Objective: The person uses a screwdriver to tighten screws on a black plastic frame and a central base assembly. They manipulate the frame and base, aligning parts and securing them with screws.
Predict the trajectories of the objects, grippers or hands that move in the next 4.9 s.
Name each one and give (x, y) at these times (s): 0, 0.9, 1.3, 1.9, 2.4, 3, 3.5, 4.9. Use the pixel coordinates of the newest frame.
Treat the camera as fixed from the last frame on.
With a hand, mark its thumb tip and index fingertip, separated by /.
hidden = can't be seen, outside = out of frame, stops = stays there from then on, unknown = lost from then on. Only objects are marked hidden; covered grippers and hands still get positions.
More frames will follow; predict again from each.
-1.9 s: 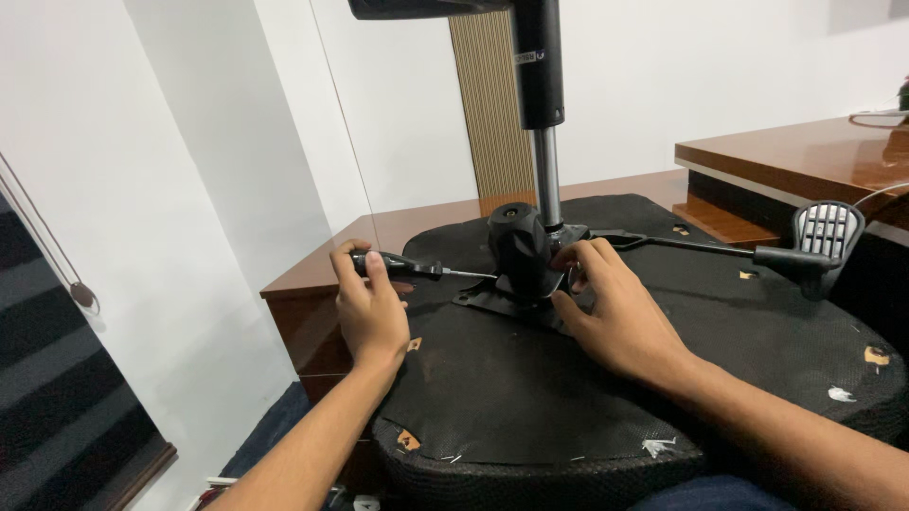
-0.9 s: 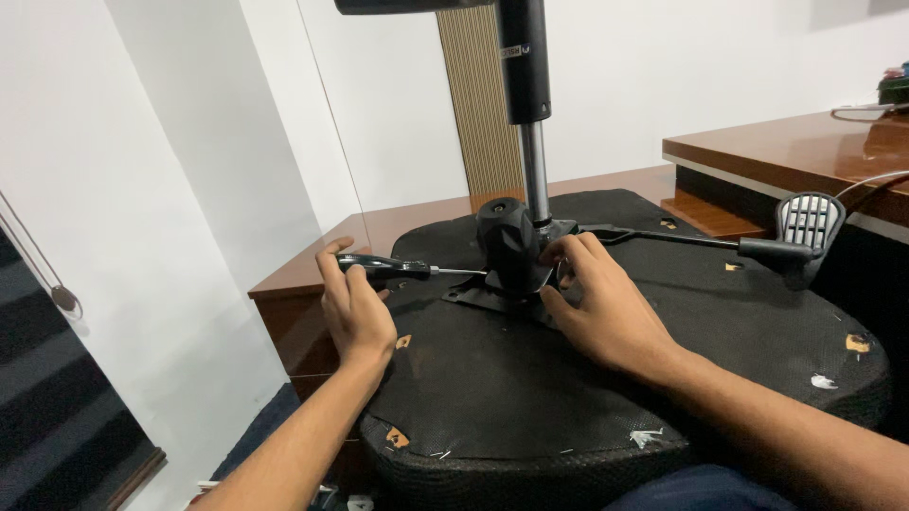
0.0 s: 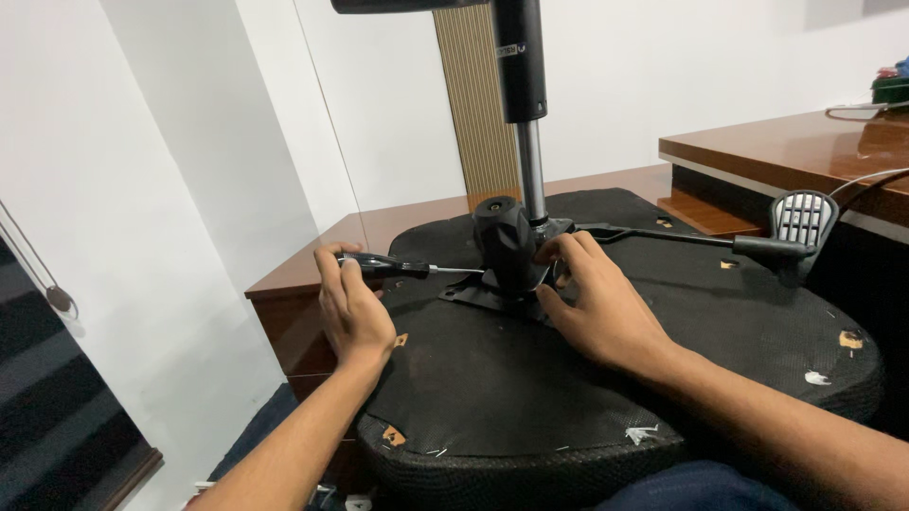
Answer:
left hand: (345, 253)/(357, 245) (359, 254)/(362, 222) (356, 240)/(357, 242) (372, 246)/(365, 256) (367, 246)/(368, 258) (343, 243)/(358, 251) (355, 246)/(354, 254) (356, 255)/(352, 223)

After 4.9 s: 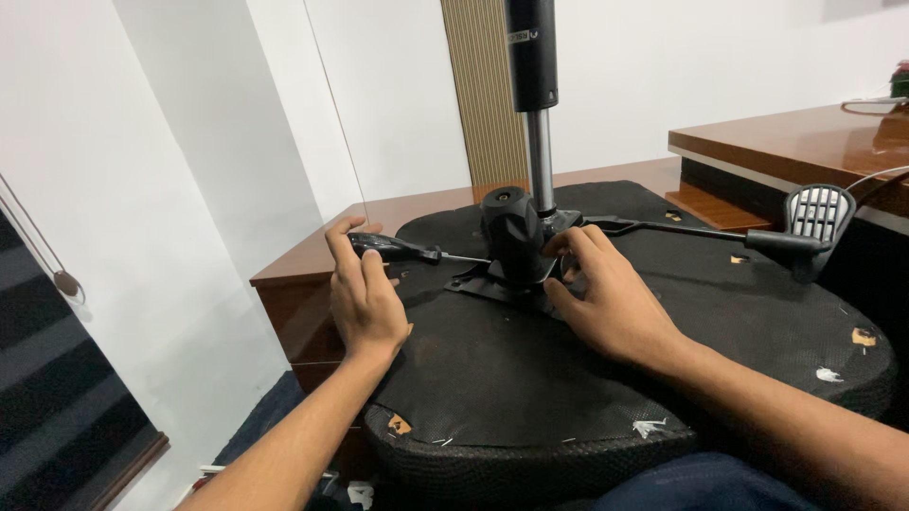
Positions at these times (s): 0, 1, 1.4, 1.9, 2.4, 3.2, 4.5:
left hand: (364, 246)/(361, 213) (373, 242)/(372, 212) (384, 231)/(373, 243) (377, 232)/(382, 228) (372, 249)/(371, 217) (375, 239)/(383, 221) (368, 239)/(371, 228)

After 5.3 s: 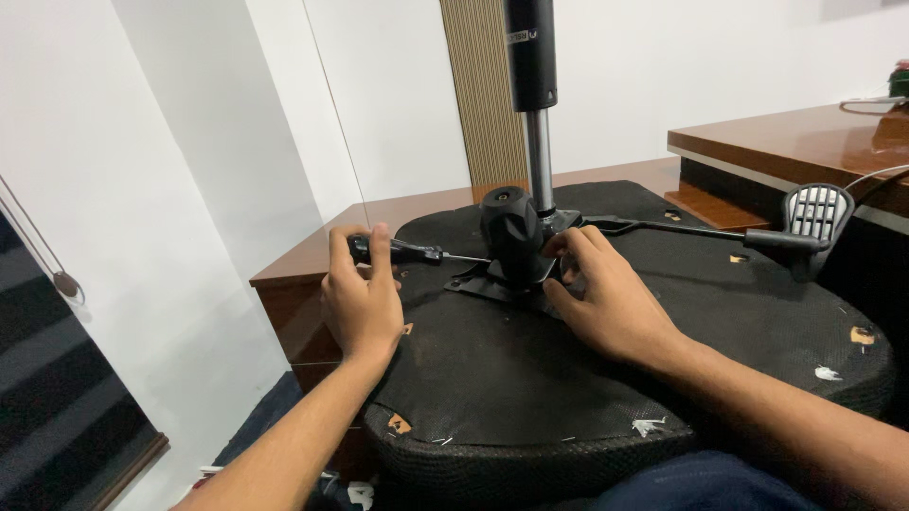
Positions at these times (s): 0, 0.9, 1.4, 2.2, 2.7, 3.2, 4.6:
left hand: (381, 231)/(374, 244) (371, 244)/(366, 210) (368, 245)/(373, 230) (393, 235)/(382, 225) (397, 236)/(377, 255) (376, 232)/(382, 220) (376, 243)/(367, 211)

